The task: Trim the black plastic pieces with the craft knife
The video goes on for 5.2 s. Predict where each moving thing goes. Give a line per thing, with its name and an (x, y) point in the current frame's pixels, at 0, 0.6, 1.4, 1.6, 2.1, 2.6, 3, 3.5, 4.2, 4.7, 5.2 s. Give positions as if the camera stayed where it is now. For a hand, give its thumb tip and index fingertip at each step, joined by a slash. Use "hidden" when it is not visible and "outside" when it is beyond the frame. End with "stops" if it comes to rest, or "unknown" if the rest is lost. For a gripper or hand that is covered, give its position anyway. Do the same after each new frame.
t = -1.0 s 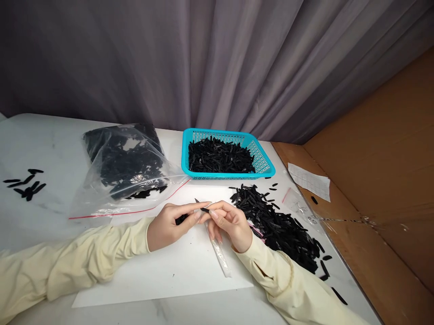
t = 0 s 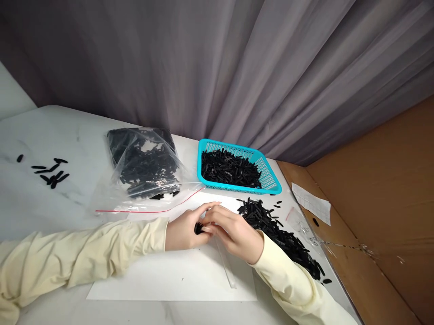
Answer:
left hand: (208, 234)/(220, 204) (214, 230)/(222, 216) (215, 228)/(224, 218) (214, 227)/(222, 216) (212, 227)/(223, 222) (213, 227)/(223, 221) (213, 226)/(222, 222) (213, 226)/(223, 221) (213, 225)/(222, 222) stops
right hand: (208, 226)/(202, 231) (225, 222)/(227, 230) (225, 225)/(221, 225) (224, 228)/(218, 223) (226, 226)/(221, 224) (226, 226)/(217, 230) (227, 223)/(217, 229) (228, 224)/(216, 229) (229, 221)/(217, 231) stops

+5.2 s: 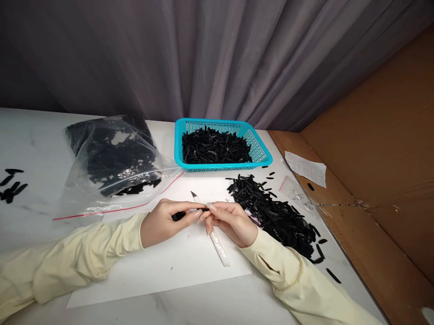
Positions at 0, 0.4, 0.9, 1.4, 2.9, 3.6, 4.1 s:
small black plastic piece: hidden hidden hidden hidden (190, 211) (204, 211) (203, 211)
left hand: (197, 212)/(207, 208) (195, 214)/(208, 203) (195, 212)/(209, 201) (195, 212)/(209, 201) (196, 215)/(205, 191) (198, 213)/(208, 208) (198, 212)/(208, 207)
right hand: (211, 206)/(201, 218) (211, 207)/(203, 215) (210, 210)/(204, 213) (209, 211)/(202, 209) (193, 205)/(198, 213) (209, 212)/(209, 210) (206, 213)/(206, 213)

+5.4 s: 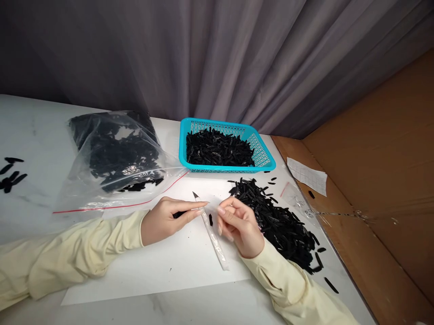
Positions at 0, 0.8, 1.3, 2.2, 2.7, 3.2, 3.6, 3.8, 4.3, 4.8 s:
small black plastic piece: (211, 219) (208, 216) (208, 215) (209, 214) (207, 212) (207, 211) (206, 211) (222, 189) hidden hidden
left hand: (200, 212)/(209, 206) (200, 214)/(208, 208) (199, 216)/(210, 213) (198, 214)/(211, 211) (197, 215)/(211, 208) (197, 215)/(211, 206) (197, 215)/(211, 203) (196, 212)/(207, 190) (194, 219)/(204, 183) (198, 228)/(204, 217)
right hand: (218, 206)/(222, 212) (217, 219)/(212, 210) (215, 211)/(219, 209) (213, 209)/(211, 234) (214, 207)/(208, 228) (214, 210)/(206, 225) (213, 213)/(204, 220) (228, 191)/(222, 192) (192, 211)/(178, 213) (188, 220)/(184, 226)

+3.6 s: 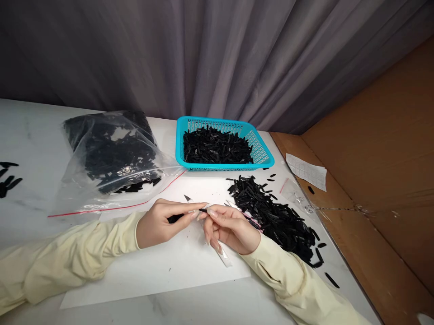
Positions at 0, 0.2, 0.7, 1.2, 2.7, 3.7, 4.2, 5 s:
small black plastic piece: (203, 210) (218, 188) hidden hidden hidden hidden hidden hidden
left hand: (194, 215)/(208, 202) (193, 212)/(204, 189) (191, 218)/(201, 182) (196, 227)/(202, 216) (200, 217)/(205, 220) (196, 214)/(204, 211) (197, 213)/(203, 211) (196, 214)/(201, 216)
right hand: (210, 212)/(201, 220) (225, 189)/(219, 190) (188, 211)/(175, 214) (185, 220)/(182, 226) (201, 228)/(213, 212) (211, 217)/(214, 208) (212, 212)/(214, 208) (209, 215)/(211, 211)

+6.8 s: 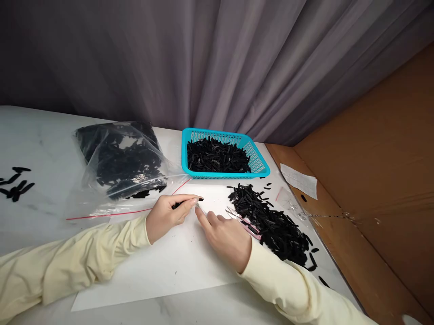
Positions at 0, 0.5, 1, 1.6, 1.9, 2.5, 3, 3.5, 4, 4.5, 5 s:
craft knife with white wrapped handle: (242, 246) (260, 252) (261, 223) (272, 227) (258, 222) (257, 225) (258, 227) (234, 247) (231, 246) (214, 255) (214, 255)
handful of black plastic pieces: (176, 205) (178, 207) (178, 208) (179, 210) (179, 209) (179, 210) (179, 210) (179, 210) (191, 208) (204, 206) (193, 232)
small black plastic piece: (200, 200) (201, 203) (202, 205) (203, 206) (203, 207) (202, 209) (202, 209) (202, 211) hidden hidden hidden
left hand: (198, 200)/(204, 200) (198, 203)/(204, 204) (198, 204)/(203, 206) (199, 206)/(204, 209) (200, 205)/(203, 211) (201, 204)/(201, 216) (200, 206)/(202, 216) (202, 205)/(201, 217) (211, 167)/(215, 168) (230, 187)/(231, 187) (220, 201)/(208, 227)
right hand: (209, 226)/(198, 211) (270, 288)/(239, 223) (233, 217)/(234, 230) (223, 218)/(227, 227) (214, 212)/(222, 219) (211, 212)/(221, 220) (211, 213)/(221, 221) (209, 219)/(213, 228) (220, 217)/(207, 213) (225, 221)/(221, 210) (204, 228)/(211, 225)

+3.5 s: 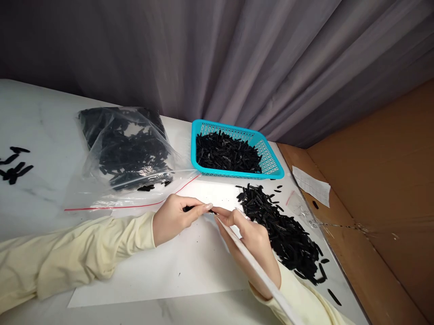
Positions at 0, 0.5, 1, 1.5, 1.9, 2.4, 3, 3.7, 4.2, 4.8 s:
craft knife with white wrapped handle: (248, 256) (243, 252) (222, 260) stops
handful of black plastic pieces: (187, 209) (200, 208) (216, 208) (203, 236) (194, 226) (194, 238) (190, 231) stops
left hand: (212, 206)/(209, 218) (226, 165)/(228, 165) (250, 190)/(245, 189) (235, 205)/(220, 231) (222, 208)/(222, 214) (213, 211)/(212, 241) (217, 212)/(218, 221) (212, 222)/(220, 220) (212, 223)/(222, 217) (210, 225)/(222, 215)
right hand: (220, 222)/(224, 233) (231, 220)/(217, 214) (241, 227)/(235, 214) (218, 234)/(224, 230) (229, 219)/(228, 219) (220, 235)/(211, 236) (230, 227)/(225, 231) (226, 220)/(220, 228) (228, 218)/(220, 223) (227, 220)/(221, 220)

